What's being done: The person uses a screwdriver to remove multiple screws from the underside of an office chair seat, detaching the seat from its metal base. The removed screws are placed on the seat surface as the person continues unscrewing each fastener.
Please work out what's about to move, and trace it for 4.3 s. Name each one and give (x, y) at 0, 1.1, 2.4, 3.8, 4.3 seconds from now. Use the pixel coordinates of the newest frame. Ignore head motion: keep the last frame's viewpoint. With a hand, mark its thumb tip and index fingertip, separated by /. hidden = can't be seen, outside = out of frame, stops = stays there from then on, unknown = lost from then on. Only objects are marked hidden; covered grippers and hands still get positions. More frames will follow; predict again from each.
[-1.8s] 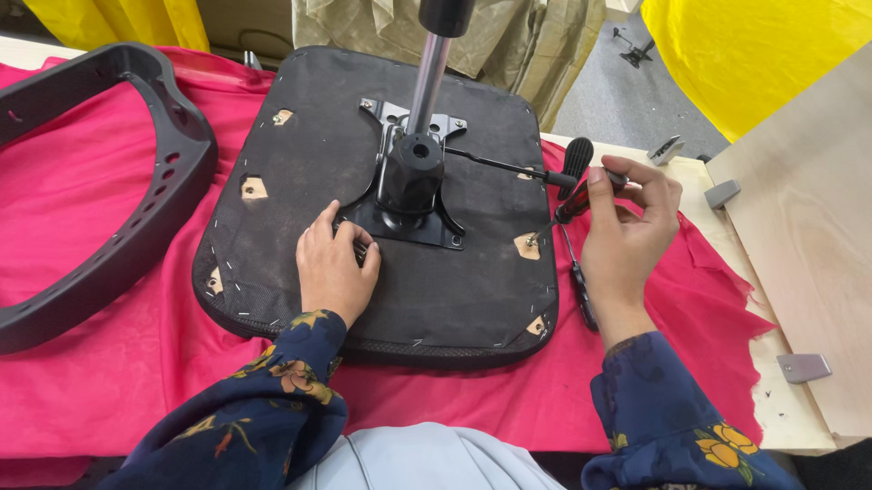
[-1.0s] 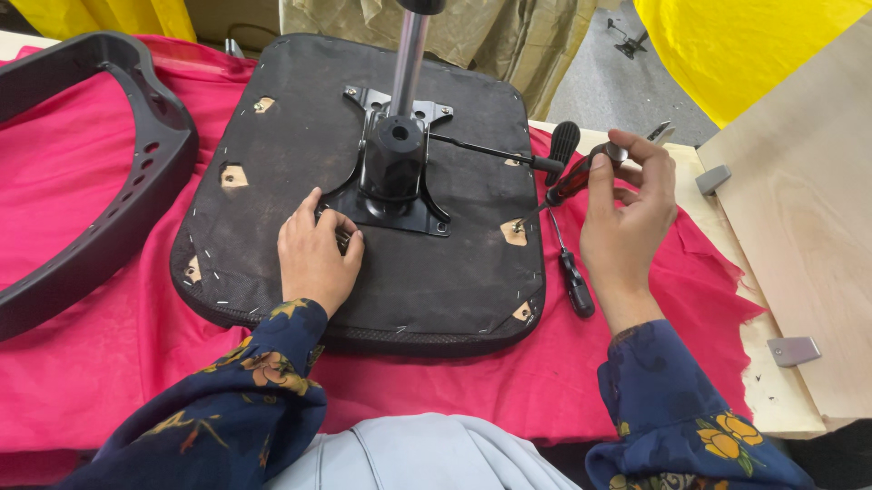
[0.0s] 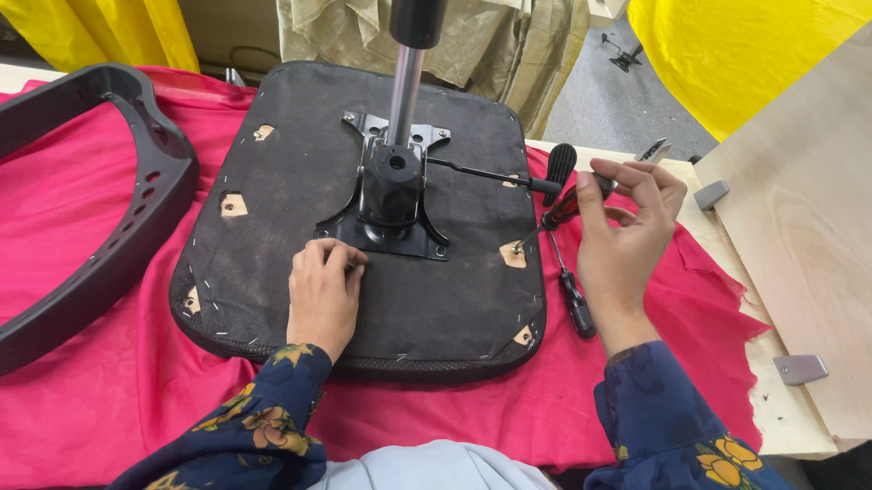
left hand: (360, 268)/(359, 261) (381, 271)/(378, 264) stops
right hand: (587, 179)/(597, 168) (591, 185)/(602, 173) (609, 191)/(622, 172) (595, 179)/(610, 170) (596, 184)/(607, 171)

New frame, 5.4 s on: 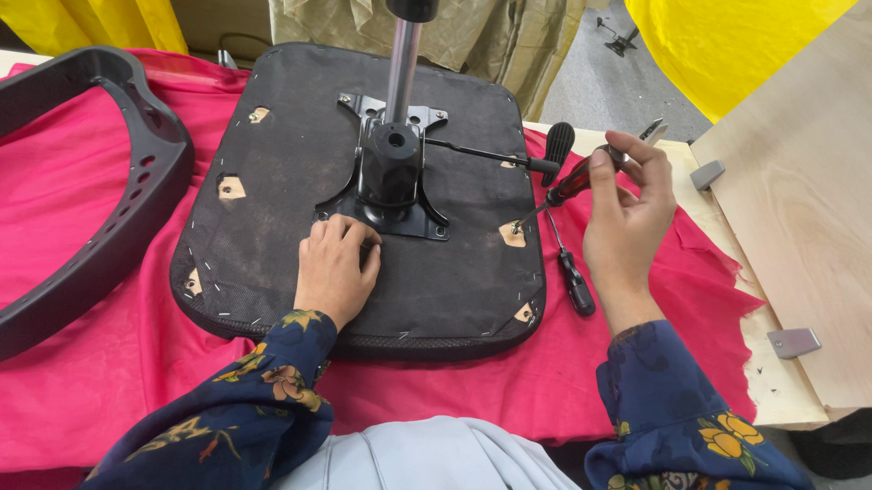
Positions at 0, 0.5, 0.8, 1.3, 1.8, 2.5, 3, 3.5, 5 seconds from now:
right hand: (598, 158)/(611, 143) (598, 150)/(604, 135) (599, 152)/(603, 136) (581, 151)/(588, 136) (578, 147)/(596, 139) (590, 150)/(605, 142) (582, 151)/(595, 146) (589, 144)/(599, 137) (603, 141)/(607, 130)

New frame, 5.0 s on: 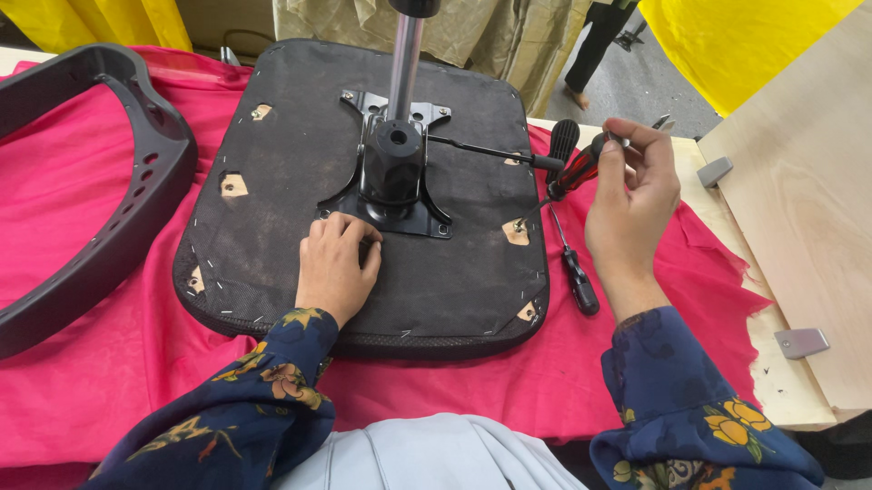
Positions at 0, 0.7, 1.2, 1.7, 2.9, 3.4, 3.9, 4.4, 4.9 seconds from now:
right hand: (608, 138)/(612, 127) (596, 146)/(608, 135) (610, 139)/(617, 130) (614, 140)/(613, 127) (593, 134)/(597, 120) (590, 128)/(600, 124) (587, 129)/(599, 125) (592, 132)/(607, 127) (595, 135)/(603, 126)

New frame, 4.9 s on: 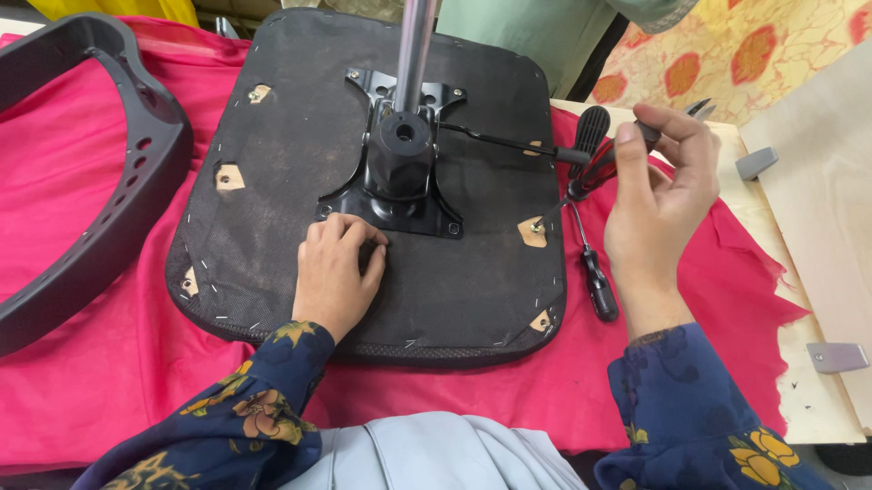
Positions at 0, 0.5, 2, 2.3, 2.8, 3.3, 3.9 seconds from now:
left hand: (379, 249)/(377, 243) (378, 250)/(377, 241) (374, 251)/(373, 243) (374, 252)/(372, 244) (373, 252)/(371, 243) (379, 251)/(376, 236) (526, 249)/(534, 203)
right hand: (631, 137)/(641, 126) (652, 126)/(655, 111) (634, 138)/(641, 124) (618, 143)/(638, 139) (618, 144)/(634, 137) (620, 150)/(635, 131) (629, 154)/(648, 136)

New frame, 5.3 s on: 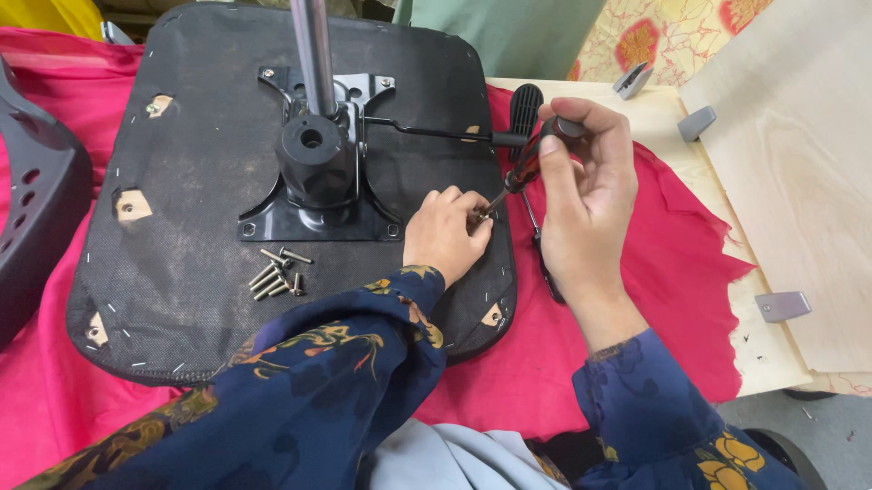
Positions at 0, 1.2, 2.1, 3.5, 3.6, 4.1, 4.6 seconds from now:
red and black screwdriver: (525, 169) (498, 224) (453, 278) (443, 267) (433, 260) (502, 110) (525, 67)
metal screw: (478, 216) (470, 212) (262, 281) hidden hidden hidden hidden
left hand: (489, 221)/(483, 212) (480, 214)/(470, 206) (277, 282)/(265, 274) (314, 264)/(308, 253) stops
right hand: (541, 142)/(558, 109) (537, 237)/(526, 234) (443, 292)/(438, 264) (430, 269)/(433, 262) (428, 270)/(431, 261) (510, 96)/(541, 61) (538, 26)/outside

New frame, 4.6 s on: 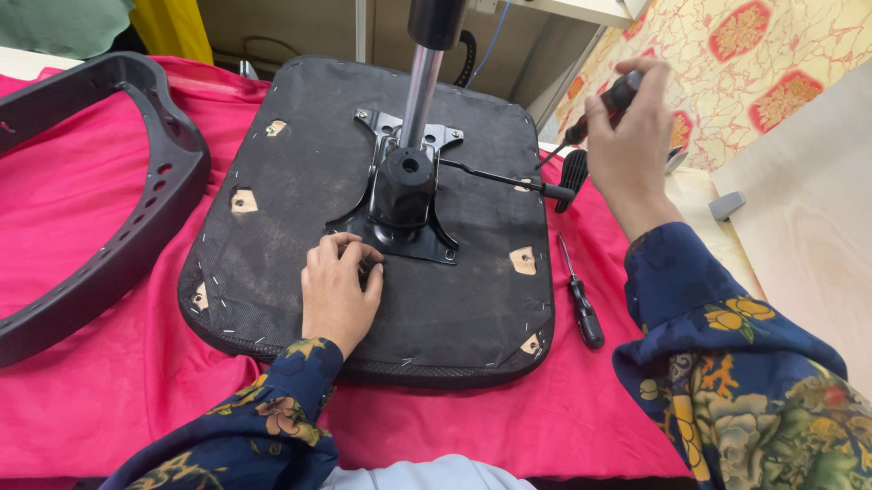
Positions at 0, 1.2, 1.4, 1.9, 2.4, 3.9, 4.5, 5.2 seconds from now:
red and black screwdriver: (579, 131) (556, 142) stops
right hand: (592, 103)/(622, 75) (561, 114)/(581, 87) (563, 117)/(577, 89) (572, 95)/(579, 76) (567, 89)/(582, 86) (577, 90)/(590, 88) (574, 88)/(587, 87) (583, 92)/(589, 80)

